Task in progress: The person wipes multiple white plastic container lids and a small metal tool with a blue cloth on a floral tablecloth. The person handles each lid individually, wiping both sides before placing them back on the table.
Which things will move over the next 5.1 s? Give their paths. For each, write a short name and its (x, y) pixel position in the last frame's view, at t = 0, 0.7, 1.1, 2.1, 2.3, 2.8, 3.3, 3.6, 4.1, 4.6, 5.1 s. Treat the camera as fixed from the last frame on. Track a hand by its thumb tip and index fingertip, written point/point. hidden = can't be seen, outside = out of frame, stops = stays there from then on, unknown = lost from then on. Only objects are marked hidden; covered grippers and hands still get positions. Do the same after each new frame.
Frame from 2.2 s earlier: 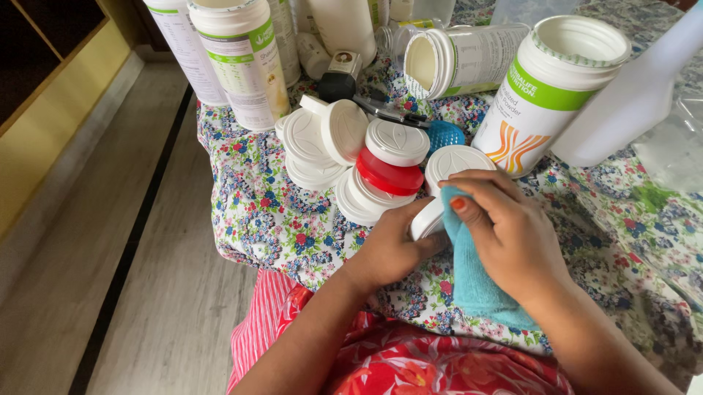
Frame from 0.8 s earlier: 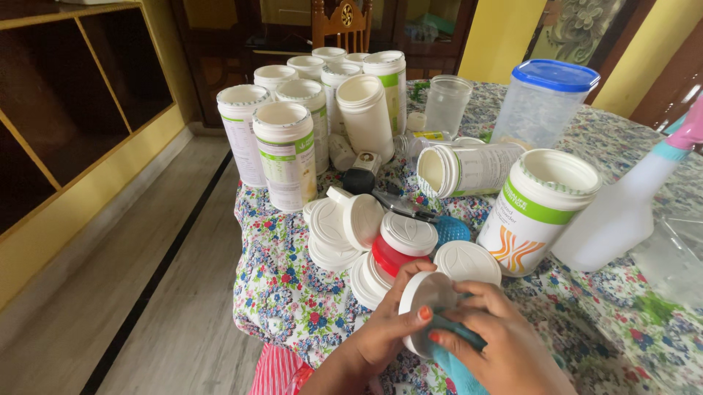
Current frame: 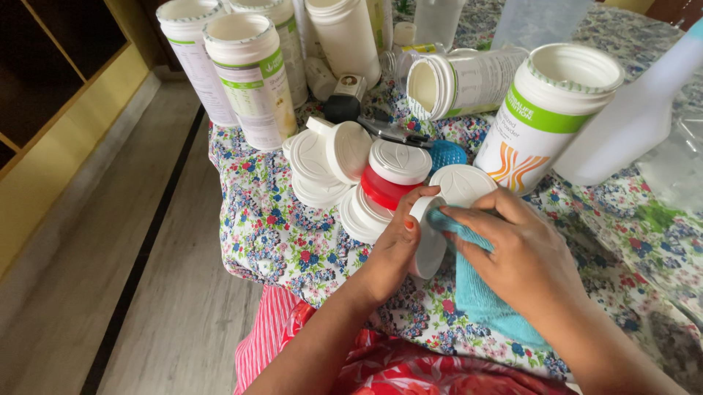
blue cloth: (481, 287) (470, 325) (474, 311) (466, 334) (450, 312) (477, 331) (468, 304) (473, 337) (474, 316) (466, 313) (459, 318)
left hand: (411, 222)/(434, 190) (409, 223)/(446, 202) (410, 223)/(444, 202) (401, 215)/(440, 197) (400, 219)/(440, 198) (400, 225)/(438, 197) (405, 222)/(442, 201) (401, 226)/(438, 201) (402, 226)/(438, 201) (404, 222)/(444, 205) (407, 223)/(447, 204)
right hand: (457, 246)/(449, 215) (436, 264)/(434, 239) (448, 246)/(456, 229) (425, 286)/(423, 262) (423, 261)/(427, 238) (438, 273)/(435, 251) (444, 237)/(449, 214) (431, 283)/(428, 261) (439, 249)/(441, 230) (442, 244)/(442, 222) (432, 257)/(438, 237)

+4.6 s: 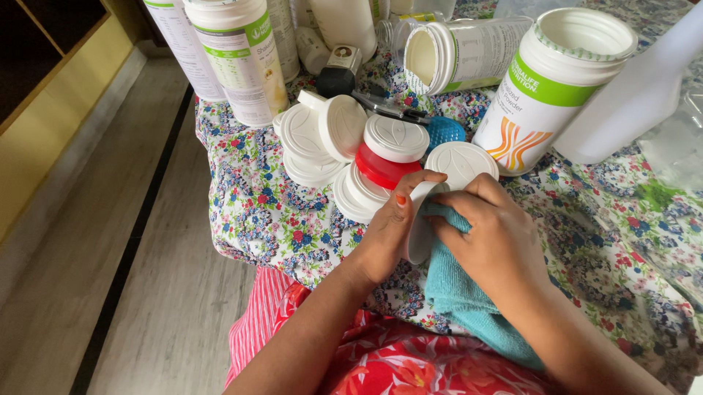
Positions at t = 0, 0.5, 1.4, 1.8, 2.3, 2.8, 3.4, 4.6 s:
blue cloth: (461, 291) (454, 295) (467, 281) (483, 314) (457, 293) (469, 286) (467, 287) (586, 256)
white plastic lid: (423, 219) (422, 217) (420, 219) (423, 217) (428, 214) (433, 219) (424, 209) (554, 188)
left hand: (398, 195)/(440, 179) (401, 197)/(444, 178) (417, 210)/(439, 178) (424, 223)/(442, 182) (432, 236)/(448, 179) (438, 242)/(451, 185) (415, 227)/(437, 178) (423, 222)/(460, 183)
right hand: (437, 220)/(438, 197) (426, 233)/(433, 212) (442, 213)/(438, 198) (435, 257)/(424, 235) (436, 243)/(433, 219) (448, 206)/(461, 194) (445, 223)/(446, 206) (586, 248)/(608, 223)

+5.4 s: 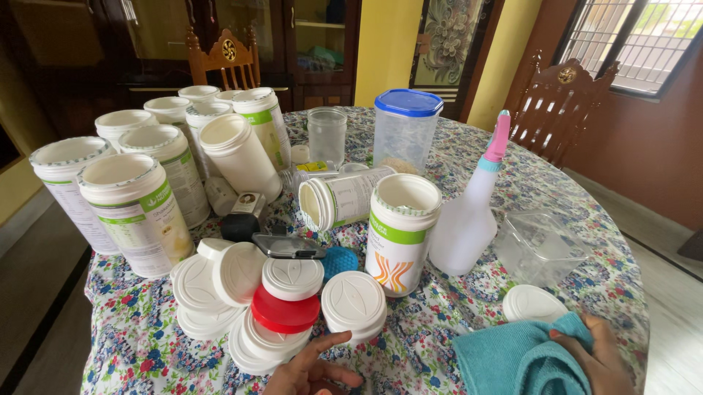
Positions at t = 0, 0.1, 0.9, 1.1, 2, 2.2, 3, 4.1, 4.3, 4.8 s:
blue cloth: (522, 357) (522, 360) (435, 372) (436, 374) outside outside outside outside outside outside
white plastic lid: (353, 300) (353, 300) (353, 300) (368, 304) (334, 389) (335, 386) stops
left hand: (337, 373)/(342, 334) (338, 385)/(345, 339) (382, 340)/(354, 274) (378, 347)/(355, 288) outside/(298, 358) outside/(297, 374) outside/(317, 358) outside/(299, 351) outside/(300, 352) outside/(304, 353)
right hand: (548, 350)/(559, 319) (557, 338)/(573, 322) (450, 352)/(462, 331) (450, 351)/(464, 330) (446, 359)/(459, 336) (444, 360)/(457, 334) (441, 369)/(434, 339) (357, 392)/(347, 363) outside outside

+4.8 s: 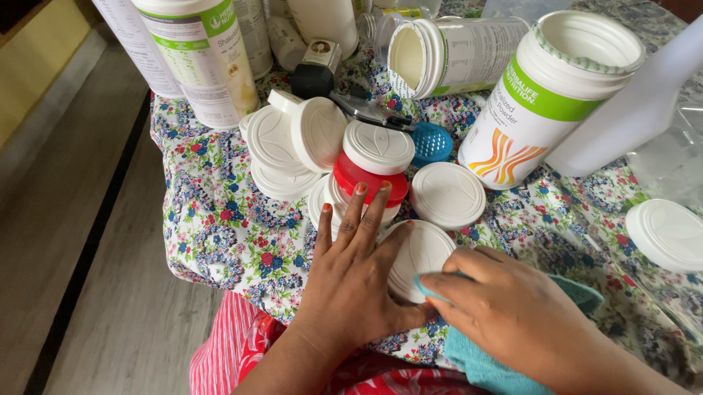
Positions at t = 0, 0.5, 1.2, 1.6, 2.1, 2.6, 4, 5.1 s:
blue cloth: (492, 357) (487, 358) (514, 350) (518, 358) (519, 362) (516, 364) (511, 371) (500, 351)
white plastic lid: (418, 260) (425, 269) stops
left hand: (428, 313)/(405, 222) (428, 324)/(414, 232) (423, 333)/(418, 235) (423, 330)/(415, 235) (425, 334)/(416, 238) (431, 327)/(419, 234) (432, 331)/(407, 228) (423, 328)/(415, 229)
right hand: (440, 312)/(430, 287) (443, 327)/(435, 299) (462, 285)/(461, 263) (465, 282)/(464, 258) (462, 280)/(463, 257) (466, 296)/(461, 279) (461, 316)/(442, 304) (428, 287)/(414, 279)

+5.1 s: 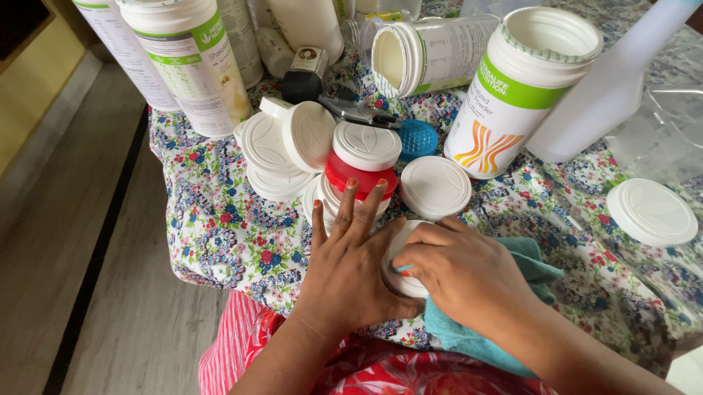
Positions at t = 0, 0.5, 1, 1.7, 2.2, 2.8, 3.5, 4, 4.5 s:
blue cloth: (483, 324) (512, 321) (475, 308) (488, 305) (488, 301) (534, 311) (486, 300) (510, 323) (491, 280)
right hand: (415, 271)/(402, 264) (448, 305)/(426, 294) (405, 255)/(398, 244) (421, 274)/(404, 261) (437, 235)/(424, 223) (453, 303)/(429, 285) (411, 268)/(401, 254) (457, 301)/(432, 279) (411, 249)/(398, 237)

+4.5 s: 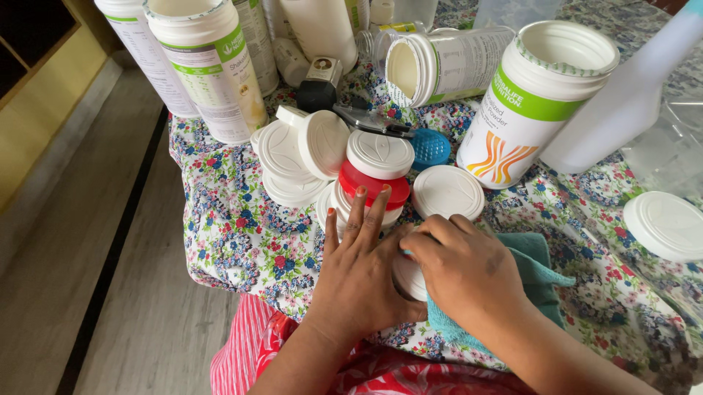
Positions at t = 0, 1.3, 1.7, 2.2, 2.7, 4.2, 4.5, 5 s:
blue cloth: (505, 291) (488, 320) (521, 340) (488, 315) (504, 336) (532, 316) (519, 307) (535, 261)
white plastic lid: (417, 269) (423, 267) (430, 267) (417, 270) (426, 267) (429, 270) (426, 253) (439, 232)
left hand: (418, 312)/(408, 223) (432, 320)/(403, 225) (437, 323)/(403, 226) (421, 319)/(403, 231) (434, 326)/(404, 227) (435, 323)/(410, 226) (432, 296)/(431, 214) (427, 287)/(428, 260)
right hand: (424, 257)/(411, 245) (438, 247)/(429, 231) (464, 284)/(456, 265) (421, 249)/(417, 241) (447, 298)/(424, 286) (452, 288)/(444, 267) (464, 249)/(473, 221) (419, 274)/(406, 252)

